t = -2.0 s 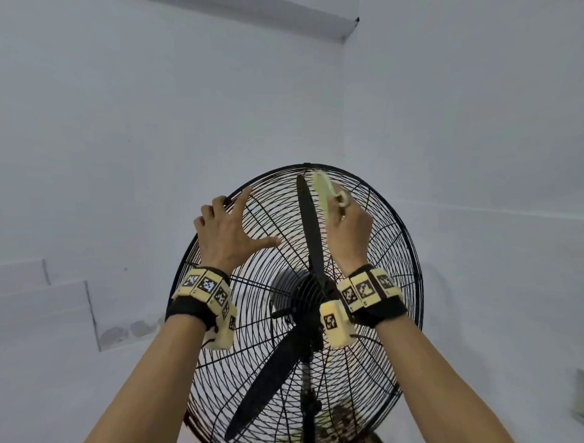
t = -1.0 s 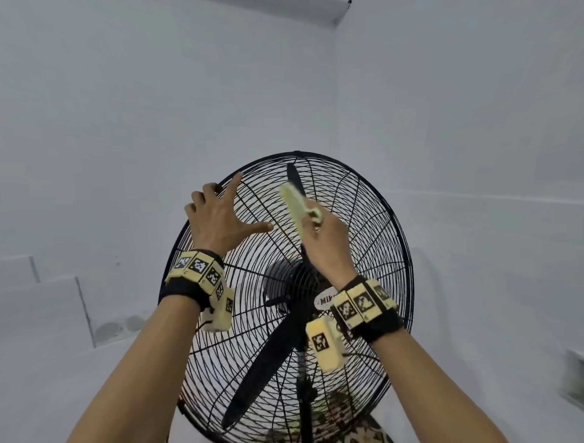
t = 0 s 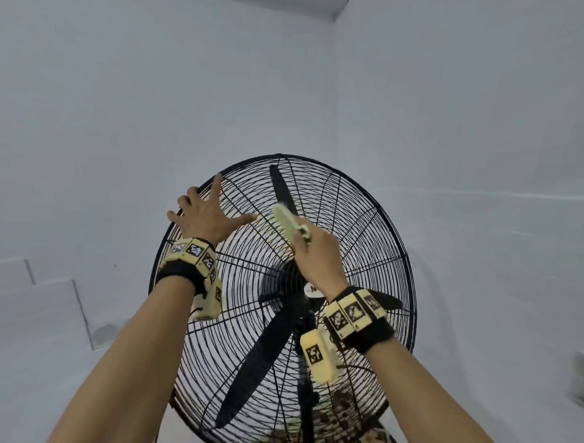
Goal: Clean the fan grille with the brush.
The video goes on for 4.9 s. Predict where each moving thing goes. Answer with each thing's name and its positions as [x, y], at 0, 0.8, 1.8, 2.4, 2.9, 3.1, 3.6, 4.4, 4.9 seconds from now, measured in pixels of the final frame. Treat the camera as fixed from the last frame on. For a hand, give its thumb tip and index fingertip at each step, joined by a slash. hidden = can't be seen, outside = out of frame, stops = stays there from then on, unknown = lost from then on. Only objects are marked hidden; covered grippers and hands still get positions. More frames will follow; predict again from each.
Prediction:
pale green scrub brush with yellow bristles: [288, 224] [297, 224] [311, 247] [299, 265] [306, 262] [304, 261] [280, 216] [212, 160] [219, 175]
left hand: [258, 216]/[217, 176] [255, 244]/[199, 201] [256, 244]/[201, 204] [254, 243]/[198, 204] [256, 243]/[201, 204] [256, 242]/[201, 204] [244, 234]/[196, 201] stops
right hand: [292, 232]/[293, 212] [292, 244]/[297, 220] [308, 265]/[312, 242] [306, 278]/[307, 257] [304, 287]/[305, 259] [310, 277]/[312, 255] [287, 202]/[290, 189] [202, 136]/[208, 133] [194, 158]/[199, 147]

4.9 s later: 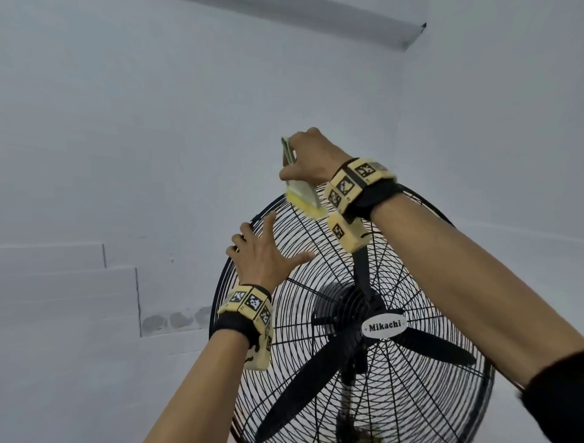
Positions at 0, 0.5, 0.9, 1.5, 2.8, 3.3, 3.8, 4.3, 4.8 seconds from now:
pale green scrub brush with yellow bristles: [302, 191] [295, 185] [302, 192] [309, 205] [340, 262] [330, 261] [364, 297] [360, 283] [365, 300]
right hand: [282, 173]/[288, 163] [285, 167]/[285, 159] [302, 184]/[300, 169] [312, 199]/[309, 184] [317, 285]/[330, 250] [320, 305]/[323, 261] [337, 329]/[356, 290] [340, 324]/[352, 283] [350, 346]/[360, 300]

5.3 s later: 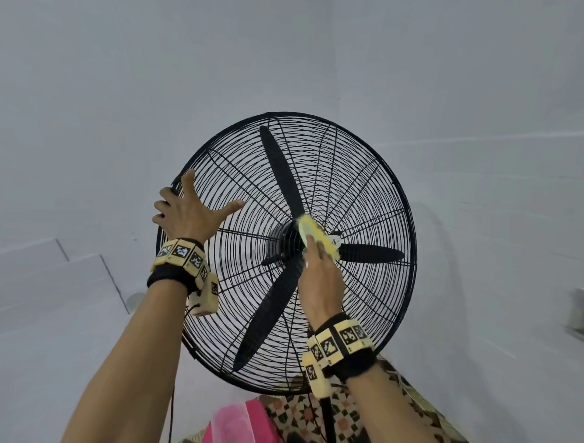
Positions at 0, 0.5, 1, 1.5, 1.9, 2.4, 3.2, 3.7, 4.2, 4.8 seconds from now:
pale green scrub brush with yellow bristles: [317, 237] [321, 237] [294, 204] [155, 189] [153, 202] [172, 164] [191, 152] [221, 147] [194, 208] [234, 158]
left hand: [241, 200]/[190, 178] [236, 205]/[187, 174] [219, 227]/[162, 213] [218, 231]/[161, 218] stops
right hand: [305, 265]/[310, 233] [317, 247]/[322, 233] [295, 212]/[297, 204] [172, 192]/[171, 189] [162, 198]/[164, 197] [180, 161]/[182, 160] [201, 155]/[198, 147] [230, 153]/[232, 143] [210, 210]/[207, 200] [240, 169]/[236, 151]

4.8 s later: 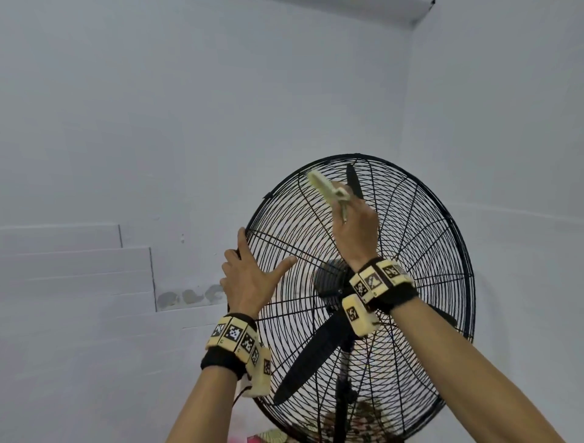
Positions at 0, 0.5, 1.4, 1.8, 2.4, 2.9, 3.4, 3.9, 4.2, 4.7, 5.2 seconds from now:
pale green scrub brush with yellow bristles: [327, 190] [306, 222] [316, 258] [320, 254] [348, 243] [345, 269] [364, 249] [358, 278] [366, 273] [374, 288] [386, 266]
left hand: [293, 256]/[240, 230] [295, 257]/[240, 231] [297, 261]/[238, 236] [296, 262]/[237, 237] [300, 263]/[240, 238] [298, 263]/[237, 239] [300, 263]/[239, 239] [300, 261]/[237, 239] [302, 262]/[238, 238] stops
right hand: [330, 201]/[329, 185] [313, 247]/[309, 224] [328, 281]/[323, 250] [332, 269]/[327, 243] [353, 273]/[346, 245] [357, 286]/[351, 260] [368, 277]/[365, 249] [367, 301]/[362, 275] [374, 302]/[369, 274] [387, 307]/[382, 282] [393, 295]/[389, 268]

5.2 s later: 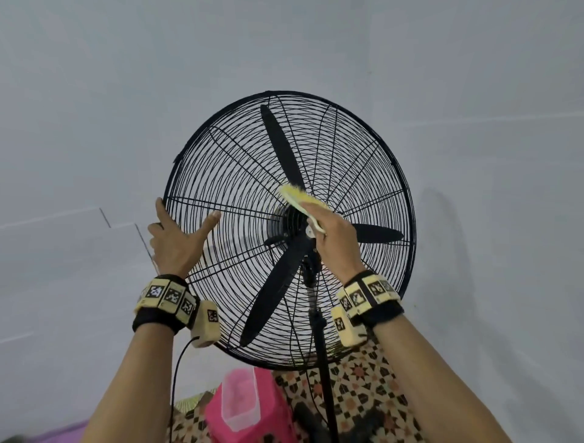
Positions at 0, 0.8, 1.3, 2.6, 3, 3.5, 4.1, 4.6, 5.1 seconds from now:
pale green scrub brush with yellow bristles: [300, 203] [288, 219] [281, 211] [163, 181] [159, 184] [211, 191] [193, 201] [235, 207] [217, 213]
left hand: [218, 212]/[158, 200] [216, 211]/[157, 200] [212, 206]/[156, 198] [205, 223]/[165, 213] stops
right hand: [311, 229]/[304, 204] [299, 240]/[291, 217] [290, 222]/[286, 202] [128, 172]/[129, 165] [143, 177]/[138, 169] [184, 181]/[184, 173] [209, 217]/[188, 194] [237, 231]/[228, 200] [237, 247]/[213, 213]

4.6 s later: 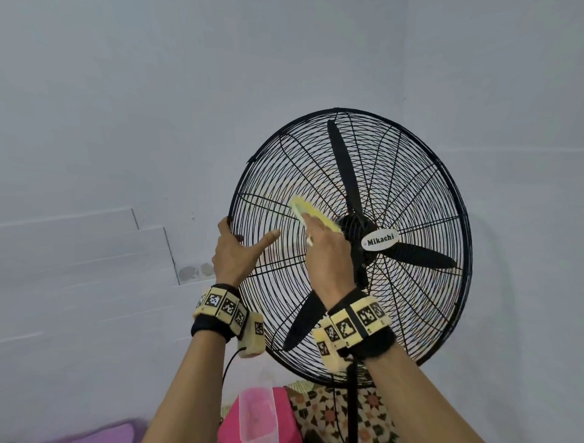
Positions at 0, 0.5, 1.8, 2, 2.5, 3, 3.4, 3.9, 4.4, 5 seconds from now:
pale green scrub brush with yellow bristles: [312, 215] [293, 218] [342, 227] [366, 235] [353, 232] [362, 237] [375, 226] [211, 205] [199, 277] [221, 199]
left hand: [279, 228]/[231, 217] [280, 229]/[231, 217] [279, 229]/[231, 218] [279, 229]/[231, 218] [279, 229]/[230, 218] [280, 231]/[231, 219] [278, 276]/[241, 265] [276, 273]/[247, 271] stops
right hand: [313, 239]/[306, 207] [308, 254]/[290, 219] [342, 258]/[340, 231] [360, 263]/[362, 236] [354, 261]/[352, 235] [362, 265]/[363, 238] [377, 237]/[378, 224] [225, 214]/[228, 208] [215, 273]/[226, 268] [220, 212]/[218, 203]

